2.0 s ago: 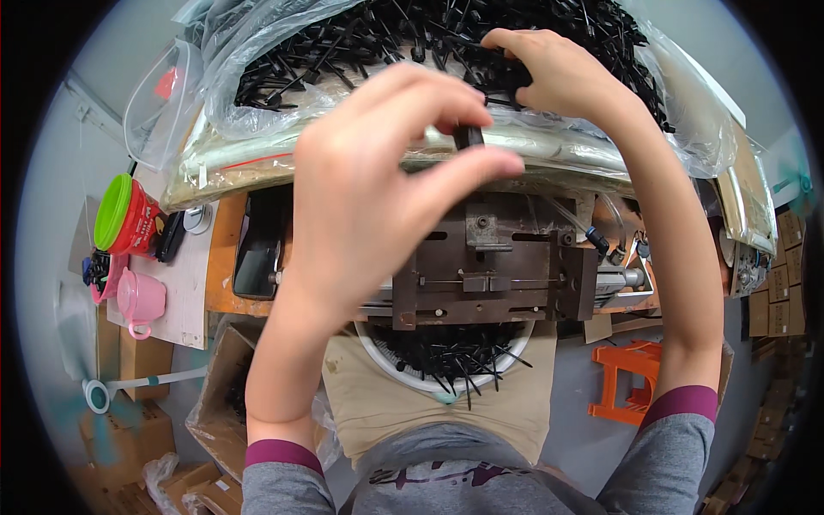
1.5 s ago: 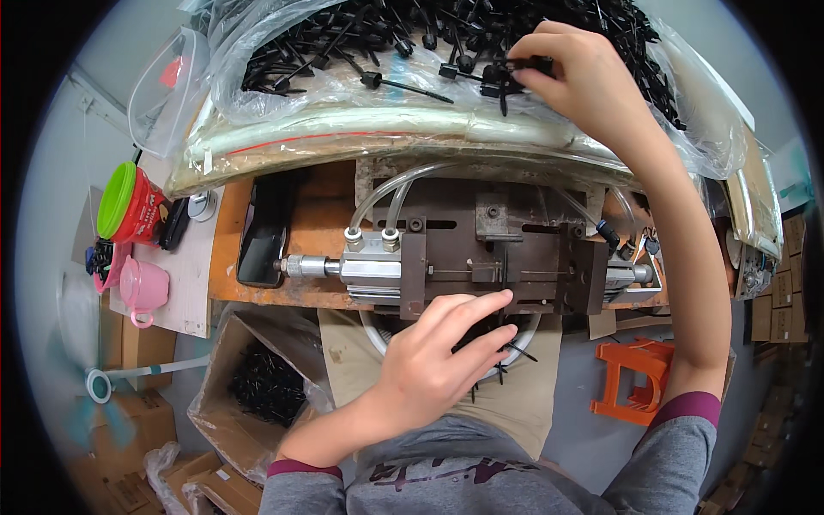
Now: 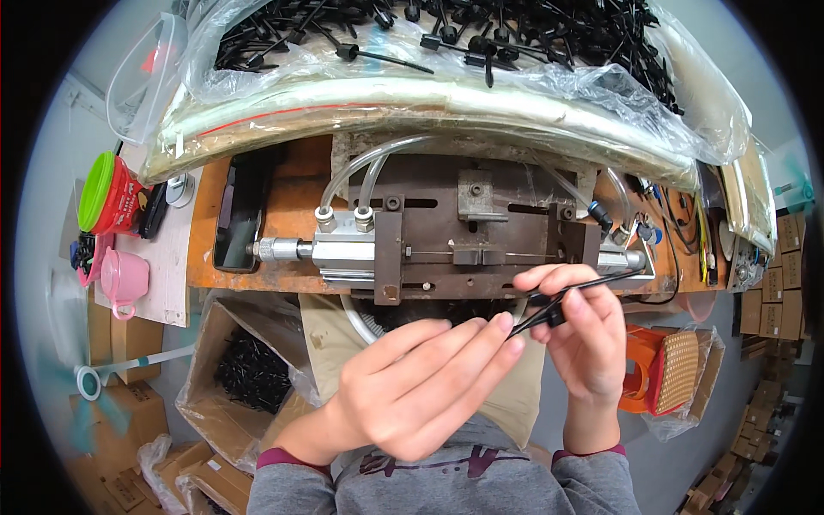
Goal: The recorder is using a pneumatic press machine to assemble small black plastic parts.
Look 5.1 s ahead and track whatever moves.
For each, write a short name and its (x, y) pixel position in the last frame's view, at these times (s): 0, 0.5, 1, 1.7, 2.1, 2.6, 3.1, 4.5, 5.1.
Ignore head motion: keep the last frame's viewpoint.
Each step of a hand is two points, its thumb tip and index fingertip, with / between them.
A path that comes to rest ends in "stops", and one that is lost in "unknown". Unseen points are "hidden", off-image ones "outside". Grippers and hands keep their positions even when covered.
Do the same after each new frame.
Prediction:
black plastic stem part: (530, 322) (470, 272) (480, 244) hidden hidden hidden hidden hidden hidden
black plastic stem part: hidden (596, 271) (575, 275) (511, 282) (481, 245) (479, 273) hidden hidden hidden
black plastic stem part: (582, 286) (654, 297) (640, 312) (562, 336) (576, 325) (557, 319) (470, 247) hidden hidden
bunch of black plastic parts: hidden hidden hidden hidden hidden hidden hidden (544, 206) (607, 281)
left hand: (479, 361)/(502, 337) (456, 336)/(459, 293) (473, 320)/(478, 298) (499, 352)/(505, 323) (474, 322)/(479, 299) (505, 368)/(517, 343) (471, 331)/(473, 308) (500, 383)/(482, 292) (471, 326)/(478, 303)
right hand: (578, 294)/(552, 278) (646, 297)/(638, 261) (624, 308)/(620, 274) (528, 327)/(531, 302) (554, 324)/(535, 306) (549, 321)/(544, 318) (523, 53)/(508, 18) (536, 250)/(528, 215) (581, 288)/(587, 268)

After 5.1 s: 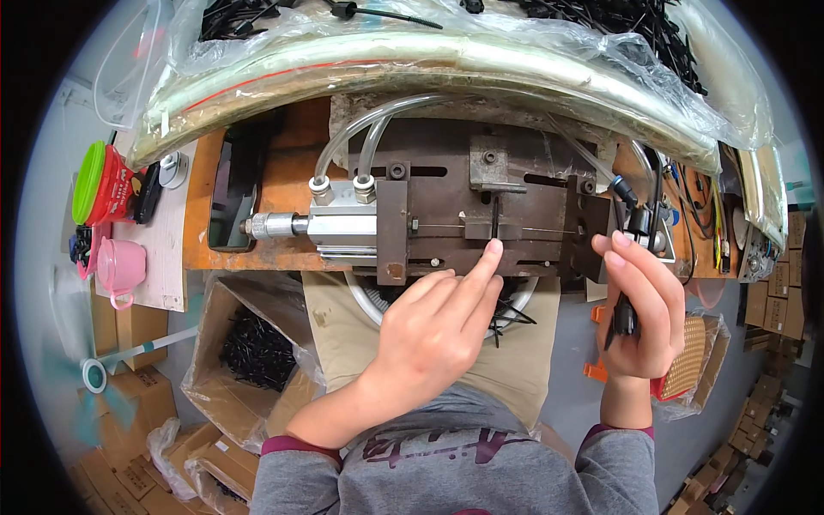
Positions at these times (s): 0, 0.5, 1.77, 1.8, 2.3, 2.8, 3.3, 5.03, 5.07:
bunch of black plastic parts: (633, 264) (621, 274) (573, 284) (571, 284) hidden hidden hidden hidden hidden
black plastic stem part: hidden hidden hidden hidden (637, 281) (638, 281) (545, 271) hidden hidden
left hand: (482, 306)/(490, 282) (506, 330)/(506, 294) (514, 361)/(538, 334) (508, 359)/(532, 333) (478, 305)/(483, 284) (479, 300)/(485, 279) (481, 299)/(488, 277) (453, 362)/(460, 348) (451, 362)/(458, 347)
right hand: (604, 270)/(613, 249) (573, 295)/(573, 277) (569, 287)/(565, 277) (570, 284)/(565, 272) (679, 339)/(644, 248) (593, 323)/(634, 280) (530, 322)/(540, 301) (558, 20)/outside (556, 19)/outside

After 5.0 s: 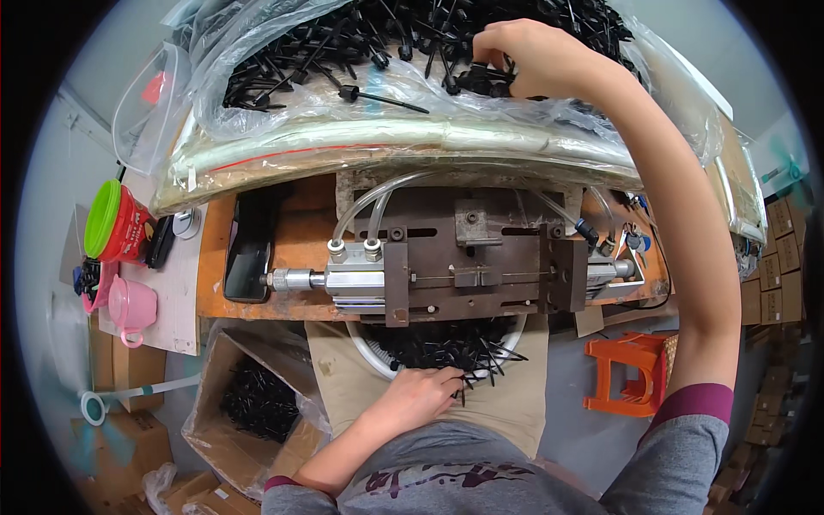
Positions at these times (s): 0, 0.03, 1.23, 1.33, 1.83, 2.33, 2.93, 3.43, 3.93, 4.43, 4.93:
bunch of black plastic parts: (489, 77) (489, 79) (557, 261) (580, 256) (610, 304) (551, 333) (593, 309) (543, 340) (567, 326) (583, 326) hidden
black plastic stem part: hidden hidden (515, 344) (488, 349) (479, 268) (478, 293) hidden hidden hidden hidden hidden
black plastic stem part: hidden hidden hidden hidden hidden (518, 366) (479, 268) (480, 292) hidden hidden hidden
black plastic stem part: hidden hidden hidden hidden hidden hidden hidden (510, 353) (477, 288) (478, 266) (480, 304)
left hand: (452, 401)/(457, 387) (450, 401)/(455, 387) (489, 388)/(501, 360) (485, 391)/(486, 360) (474, 337)/(479, 316) (517, 394)/(515, 349) (477, 340)/(479, 317) (506, 387)/(510, 343) (480, 357)/(480, 329) (472, 338)/(478, 317) (505, 384)/(507, 351)
right hand: (525, 86)/(492, 62) (523, 85)/(493, 63) (534, 274)/(542, 253) (560, 261)/(569, 242) (581, 306)/(603, 286) (537, 345)/(540, 326) (582, 311)/(597, 301) (548, 333)/(541, 327) (571, 322)/(569, 284) (574, 336)/(615, 306) (526, 338)/(559, 313)

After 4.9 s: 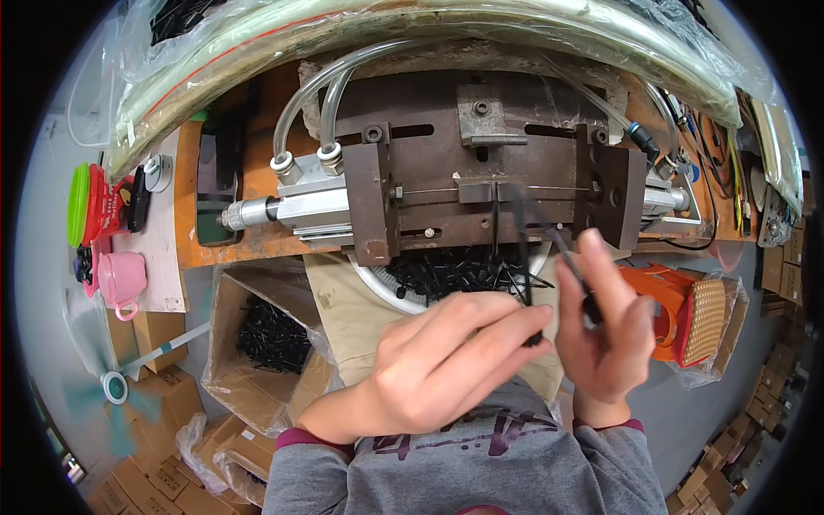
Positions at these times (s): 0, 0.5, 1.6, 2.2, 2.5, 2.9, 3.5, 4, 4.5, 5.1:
black plastic stem part: (527, 277) (492, 177) (497, 171) hidden hidden hidden hidden hidden hidden hidden
black plastic stem part: (573, 268) (664, 257) (476, 290) (549, 282) (588, 277) (637, 270) (569, 303) (572, 298) (581, 288) (481, 331)
left hand: (526, 341)/(532, 302) (487, 272)/(494, 246) (470, 363)/(466, 328) (371, 377)/(357, 365) unknown
right hand: (558, 282)/(614, 260) (639, 322)/(674, 245) (512, 267)/(506, 240) (770, 195)/(746, 174) (679, 259)/(640, 237) (674, 260)/(642, 256) (579, 297)/(552, 282) (583, 292)/(554, 282) (590, 284)/(565, 269) (534, 253)/(503, 269)

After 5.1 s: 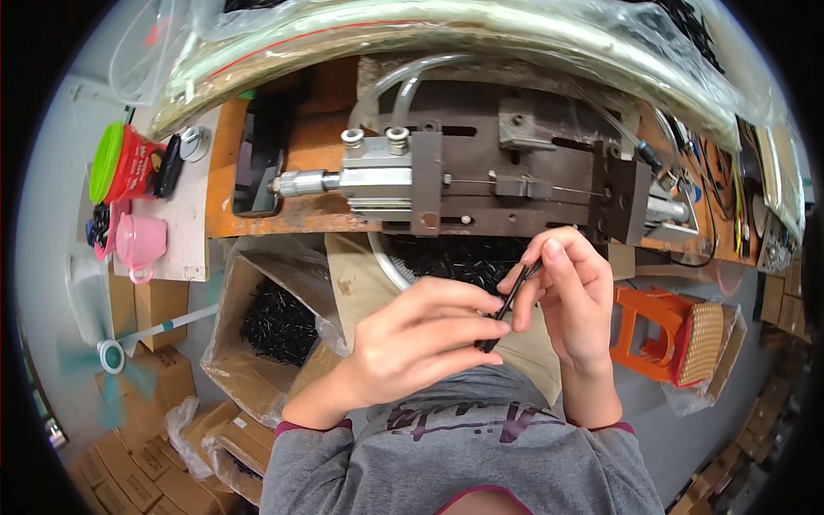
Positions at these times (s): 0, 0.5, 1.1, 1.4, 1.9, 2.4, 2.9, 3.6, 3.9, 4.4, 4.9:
black plastic stem part: (507, 306) (533, 297) (535, 311) (538, 311) (539, 306) (540, 299) (550, 312) (545, 314) (546, 314) (543, 315) (521, 220)
left hand: (493, 358)/(500, 321) (495, 364)/(504, 337) (498, 377)/(505, 348) (503, 377)/(510, 347) (502, 371)/(511, 343) (506, 367)/(515, 344) (504, 382)/(517, 355) (506, 386)/(516, 353) (507, 387)/(517, 353) (507, 387)/(513, 352) (513, 309)/(513, 277)
right hand: (556, 242)/(528, 255) (566, 246)/(537, 256) (562, 271)/(540, 272) (564, 271)/(542, 275) (559, 263)/(541, 269) (583, 245)/(561, 251) (594, 258)/(561, 265) (575, 278)/(550, 274) (572, 282)/(550, 275) (569, 284)/(547, 276) (546, 279)/(540, 259)

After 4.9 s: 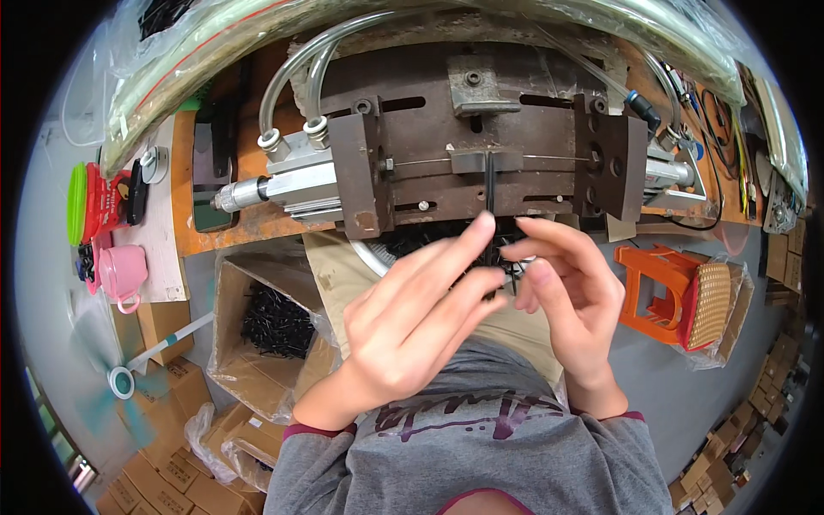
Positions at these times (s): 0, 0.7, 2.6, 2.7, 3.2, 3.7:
white round basket of black parts: (444, 247) (444, 247) (450, 207) (426, 202) (444, 199) (442, 212)
black plastic stem part: (489, 200) (485, 142) hidden hidden hidden hidden
left hand: (490, 303)/(483, 270) (486, 248)/(486, 220) (318, 182)/(311, 166) (310, 182)/(302, 165) (325, 183)/(319, 163) (328, 214)/(316, 187)
right hand: (526, 267)/(517, 243) (525, 284)/(524, 263) (455, 289)/(458, 288) stops

